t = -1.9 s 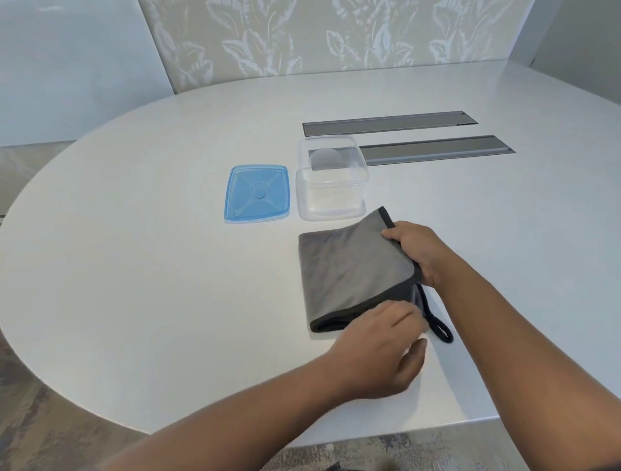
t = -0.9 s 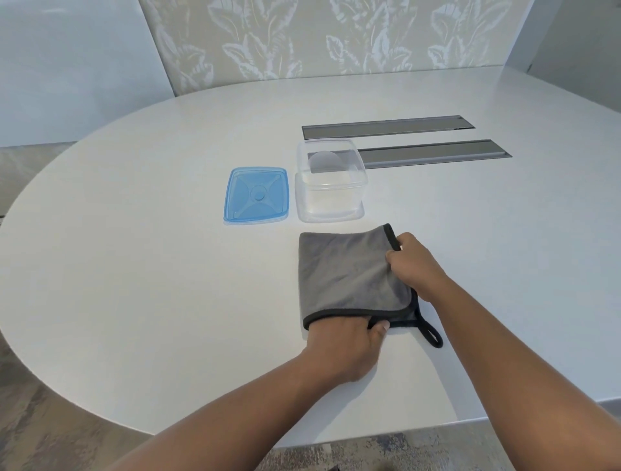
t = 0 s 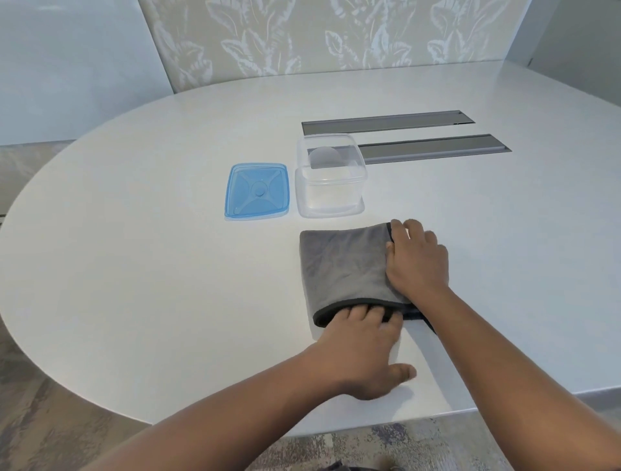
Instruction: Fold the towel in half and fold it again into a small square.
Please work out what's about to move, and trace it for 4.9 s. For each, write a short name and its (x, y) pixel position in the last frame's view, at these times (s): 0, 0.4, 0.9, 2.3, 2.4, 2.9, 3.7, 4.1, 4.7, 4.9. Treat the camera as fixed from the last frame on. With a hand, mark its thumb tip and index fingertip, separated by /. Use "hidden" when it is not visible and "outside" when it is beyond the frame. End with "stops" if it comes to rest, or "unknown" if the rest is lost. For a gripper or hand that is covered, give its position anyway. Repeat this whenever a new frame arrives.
gray towel with black trim: (353, 272) (354, 275) (350, 276) (324, 275) (324, 276) (317, 273) (311, 273) (318, 274) (337, 267) (341, 265)
left hand: (412, 359)/(395, 316) (354, 285)/(356, 260) (355, 300)/(346, 261) (290, 254)/(286, 245) (293, 253)/(287, 241) (294, 272)/(293, 239) (316, 258)/(298, 207) (323, 262)/(303, 202) (333, 254)/(322, 225) (346, 262)/(332, 228)
right hand: (394, 242)/(399, 224) (371, 256)/(370, 241) (362, 260)/(367, 240) (327, 232)/(338, 214) (317, 223)/(322, 208) (319, 221)/(319, 212) (311, 223)/(289, 219) (306, 227)/(291, 235) (335, 243)/(325, 240) (344, 243)/(335, 245)

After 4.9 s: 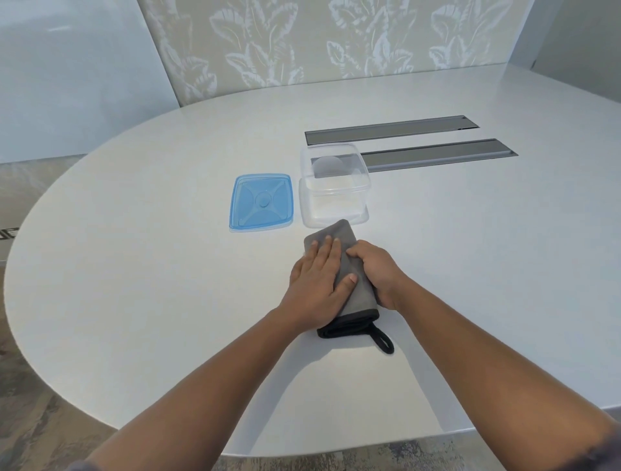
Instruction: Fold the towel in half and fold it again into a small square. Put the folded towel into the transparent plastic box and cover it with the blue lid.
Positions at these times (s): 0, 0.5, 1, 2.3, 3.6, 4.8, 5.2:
gray towel with black trim: (346, 277) (342, 280) (335, 278) (331, 275) (313, 146) (329, 120) (331, 142)
left hand: (351, 273)/(336, 239) (347, 291)/(345, 250) (345, 285)/(348, 242) (317, 248)/(310, 253) (315, 162)/(314, 158) (327, 164)/(322, 133) (342, 194)/(338, 181)
right hand: (349, 254)/(340, 256) (338, 264)/(337, 245) (324, 267)/(338, 240) (313, 278)/(341, 251) (339, 169)/(341, 171) (340, 155)/(349, 137) (343, 180)/(343, 177)

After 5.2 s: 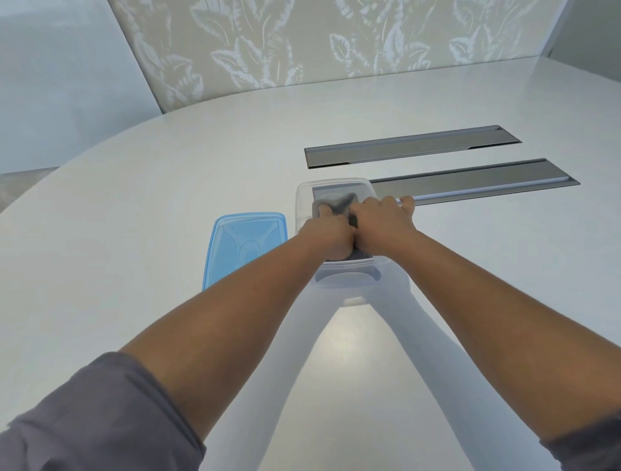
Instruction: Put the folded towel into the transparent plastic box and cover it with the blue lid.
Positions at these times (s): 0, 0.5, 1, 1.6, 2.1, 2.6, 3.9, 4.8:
gray towel with black trim: (344, 223) (345, 227) (345, 232) (323, 289) stops
blue plastic lid: (245, 246) (245, 246) (245, 246) (245, 246) (246, 253) (244, 247) (314, 207) (317, 233)
transparent plastic box: (343, 243) (343, 243) (343, 245) (336, 253) (333, 264) (332, 267) (321, 327) (321, 327)
left hand: (353, 248)/(348, 226) (356, 242)/(349, 206) (349, 246)/(349, 208) (278, 217)/(280, 208) (296, 270)/(273, 267) (269, 233)/(247, 230) (270, 208)/(275, 218) (267, 232)/(270, 245)
right hand: (355, 229)/(355, 222) (367, 225)/(350, 188) (376, 228)/(360, 213) (370, 227)/(366, 215) (369, 236)/(362, 219) (367, 235)/(364, 215) (352, 202)/(356, 196) (353, 216)/(354, 206)

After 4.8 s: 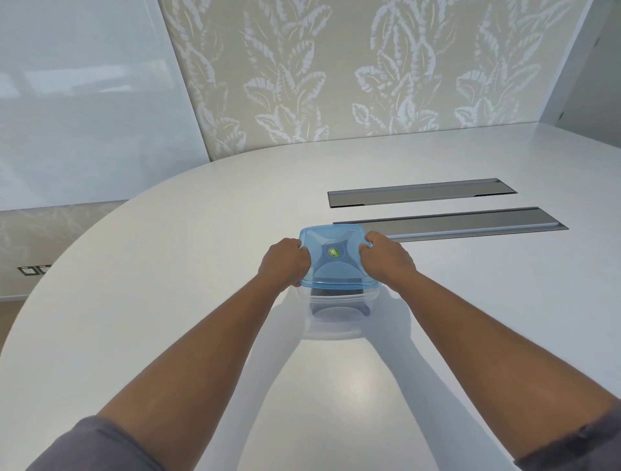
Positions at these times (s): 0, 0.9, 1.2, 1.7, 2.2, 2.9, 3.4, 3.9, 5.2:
left hand: (298, 250)/(299, 261) (294, 265)/(300, 268) (299, 261)/(304, 267) (319, 263)/(324, 247) (320, 255)/(327, 243) (330, 244)/(324, 248) (329, 245)/(331, 229) (329, 243)/(328, 230) (302, 255)/(316, 255)
right hand: (365, 242)/(366, 235) (370, 259)/(366, 256) (371, 266)/(366, 257) (361, 258)/(361, 245) (346, 255)/(356, 249) (339, 254)/(348, 237) (343, 248)/(346, 230) (339, 239)/(350, 228) (361, 254)/(358, 251)

